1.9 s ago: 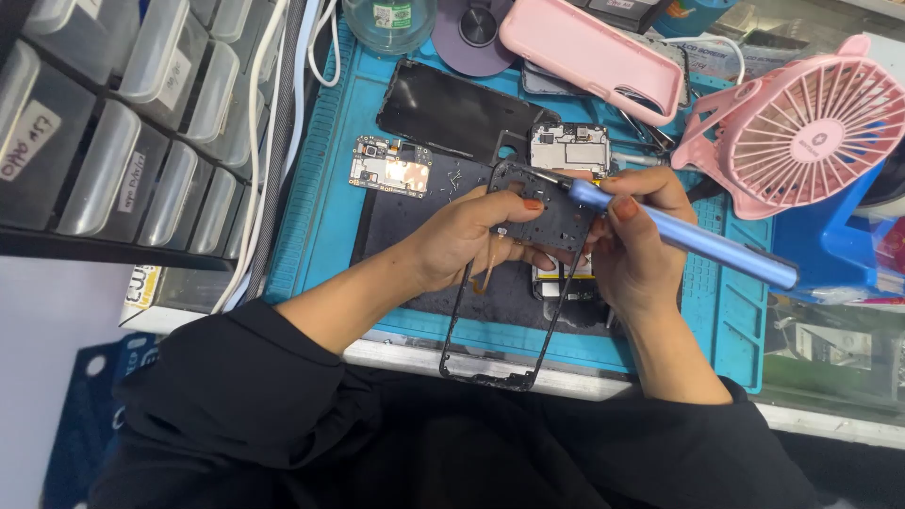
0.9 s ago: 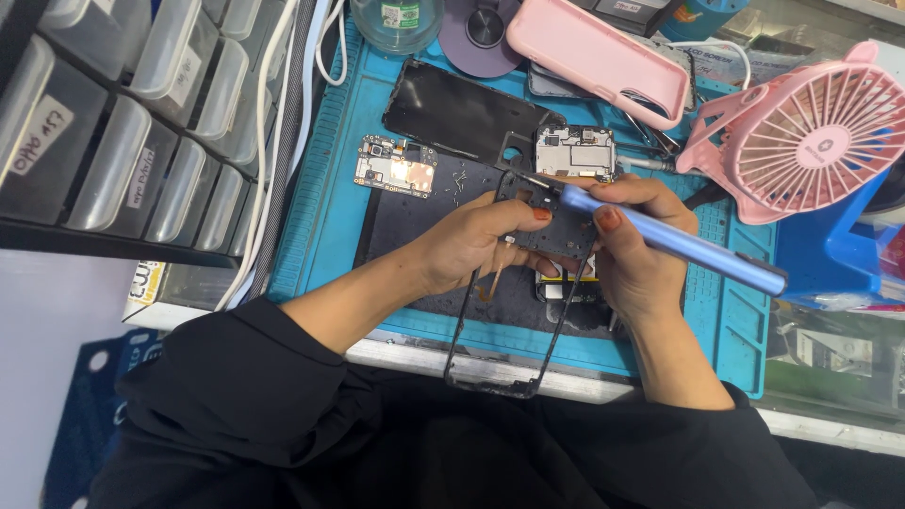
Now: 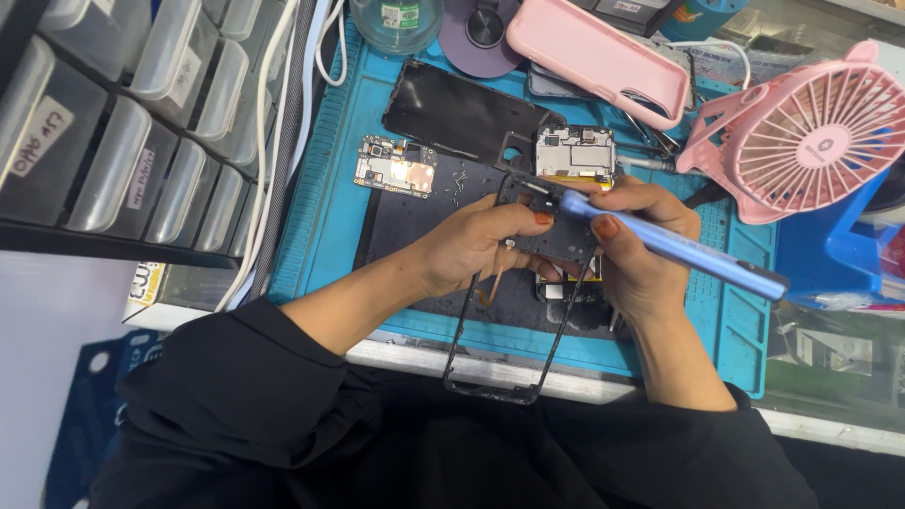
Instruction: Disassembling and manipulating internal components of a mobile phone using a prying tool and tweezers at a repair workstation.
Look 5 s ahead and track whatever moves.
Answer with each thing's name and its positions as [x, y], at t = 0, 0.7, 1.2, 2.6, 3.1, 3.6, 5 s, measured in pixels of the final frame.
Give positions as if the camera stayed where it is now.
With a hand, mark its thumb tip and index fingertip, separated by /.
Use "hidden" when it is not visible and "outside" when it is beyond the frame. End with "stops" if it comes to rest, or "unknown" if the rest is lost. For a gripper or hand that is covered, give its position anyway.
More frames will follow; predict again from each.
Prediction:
black plastic phone midframe: [556, 238] [556, 238] [556, 240] [557, 238] [562, 246] [638, 184] [534, 166]
blue pen-shaped electric tool: [670, 246] [668, 247] [674, 248] [671, 248] [672, 230] [734, 213] [683, 264]
left hand: [552, 218]/[590, 228] [551, 218]/[589, 223] [552, 223]/[587, 227] [549, 221]/[587, 228] [554, 242]/[594, 226] [513, 154]/[568, 145] [555, 205]/[557, 189]
right hand: [598, 216]/[599, 203] [592, 219]/[597, 205] [594, 221]/[598, 210] [592, 223]/[596, 208] [587, 217]/[615, 162] [672, 172]/[710, 144] [642, 215]/[673, 214]

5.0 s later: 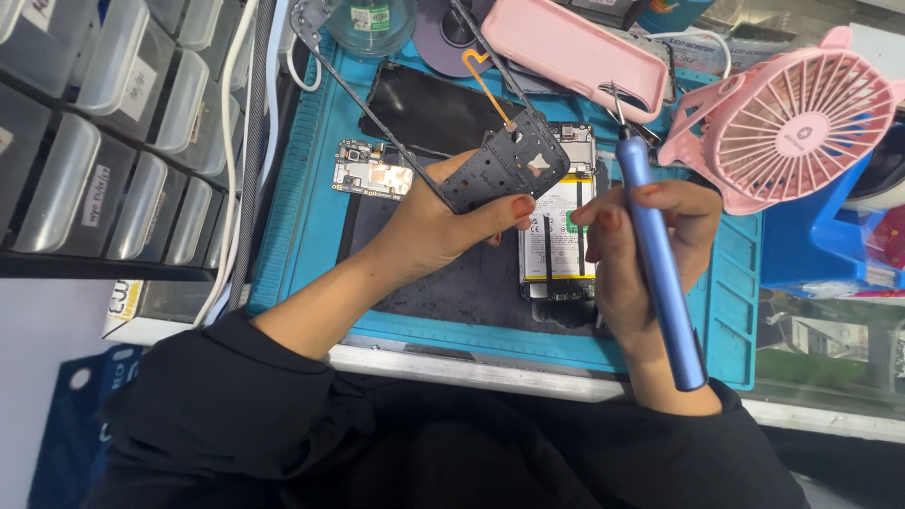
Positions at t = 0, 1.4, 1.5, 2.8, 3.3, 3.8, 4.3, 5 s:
black plastic phone midframe: [506, 165] [495, 190] [497, 191] [499, 188] [499, 187] [473, 147] [496, 174] [502, 185]
blue pen-shaped electric tool: [658, 260] [745, 227] [743, 227] [745, 237] [745, 239] [661, 294] [608, 269] [583, 265]
left hand: [528, 204]/[532, 187] [506, 215]/[493, 233] [508, 215]/[493, 230] [513, 212]/[515, 225] [514, 211]/[517, 222] [499, 160]/[505, 180] [514, 189]/[516, 210] [512, 194]/[528, 195]
right hand: [616, 211]/[646, 209] [665, 177]/[666, 202] [660, 178]/[667, 199] [658, 183]/[670, 206] [658, 182]/[667, 201] [602, 235]/[636, 212] [532, 198]/[561, 183] [572, 181]/[563, 186]

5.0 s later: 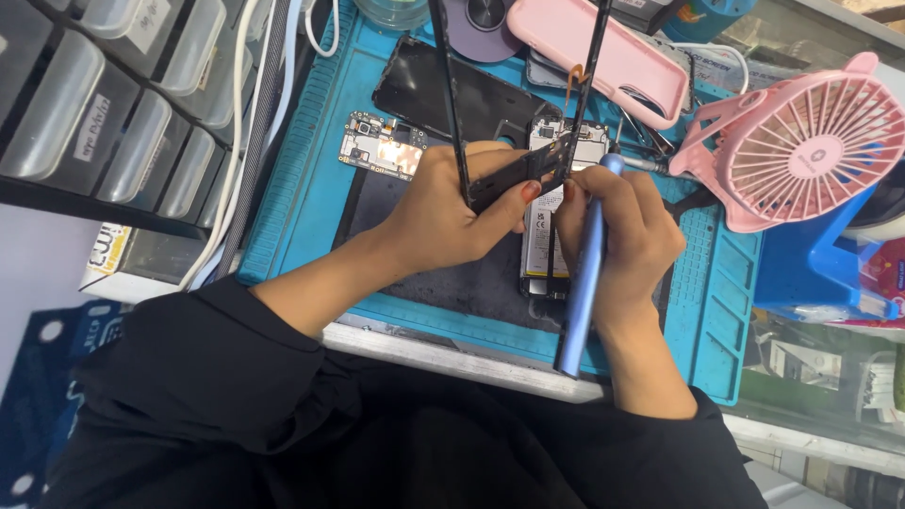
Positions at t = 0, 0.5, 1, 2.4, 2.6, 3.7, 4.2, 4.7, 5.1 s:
black plastic phone midframe: [519, 173] [521, 188] [515, 171] [506, 127] [508, 139] stops
blue pen-shaped electric tool: [590, 263] [582, 269] [581, 264] [582, 322] [574, 319] [575, 318] [572, 316] [582, 318] [581, 307]
left hand: [531, 181]/[546, 184] [536, 193]/[549, 191] [538, 186]/[514, 224] [515, 138]/[523, 163] [514, 129]/[523, 153] [520, 156]/[529, 176] [523, 161]/[525, 182] [528, 164]/[524, 191] [534, 163]/[522, 189]
right hand: [588, 177]/[579, 181] [583, 184]/[579, 188] [589, 192]/[586, 194] [534, 260]/[557, 244] [526, 260]/[547, 245] [524, 261]/[559, 250] [519, 263]/[554, 255] [530, 255]/[562, 254] [535, 242]/[567, 245]

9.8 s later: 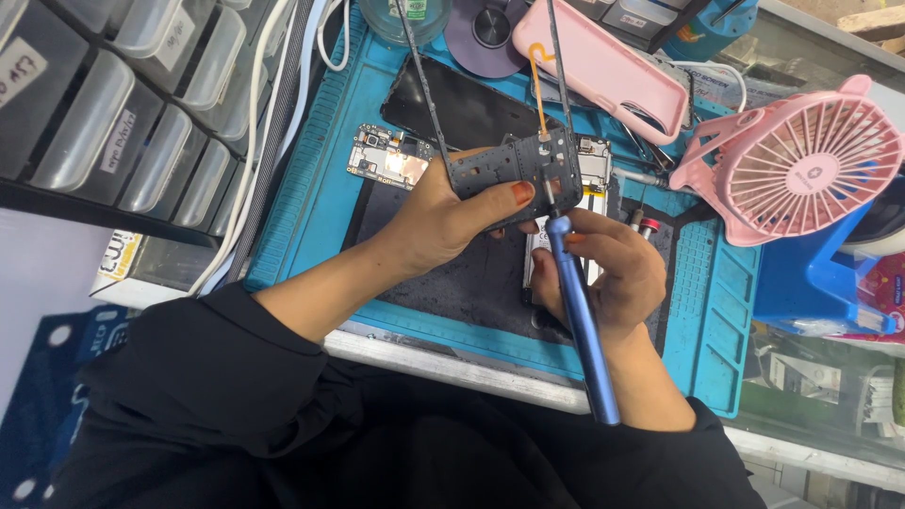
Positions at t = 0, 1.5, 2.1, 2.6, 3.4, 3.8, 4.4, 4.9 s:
black plastic phone midframe: [516, 165] [527, 198] [526, 207] [520, 193] stops
blue pen-shaped electric tool: [581, 317] [604, 307] [599, 296] [778, 267] [761, 261] stops
left hand: [542, 191]/[536, 210] [548, 209]/[530, 237] [535, 211]/[528, 234] [544, 219]/[518, 220] [541, 224]/[501, 228] [541, 225]/[499, 228] [543, 216]/[519, 224] [544, 217]/[520, 227]
right hand: [537, 252]/[564, 252] [580, 218]/[595, 225] [603, 212]/[623, 226] [749, 225]/[710, 237] [693, 209]/[693, 233] stops

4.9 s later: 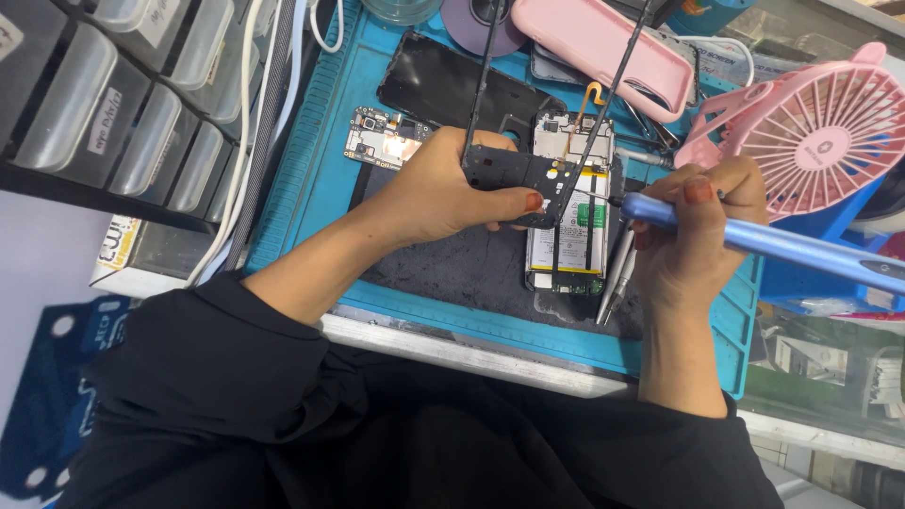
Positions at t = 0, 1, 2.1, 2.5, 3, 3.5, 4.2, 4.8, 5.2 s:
black plastic phone midframe: [520, 174] [519, 173] [518, 165] [514, 156] [502, 135] [506, 145] [513, 157] [524, 172] [497, 133]
blue pen-shaped electric tool: [768, 242] [763, 249] [758, 263] [747, 274] [626, 270] [586, 267] [595, 263] [574, 267] [649, 305]
left hand: [543, 197]/[519, 208] [541, 195]/[513, 205] [540, 185]/[528, 194] [540, 177]/[524, 182] [529, 146]/[524, 149] [532, 161]/[499, 178] [530, 170]/[499, 183] [541, 176]/[523, 193] [528, 147]/[518, 160]
right hand: [696, 184]/[699, 206] [695, 186]/[698, 210] [684, 191]/[693, 213] [677, 198]/[682, 213] [581, 188]/[592, 169] [567, 176]/[560, 180] [551, 180]/[575, 175] [583, 187]/[578, 189] [614, 220]/[598, 204]

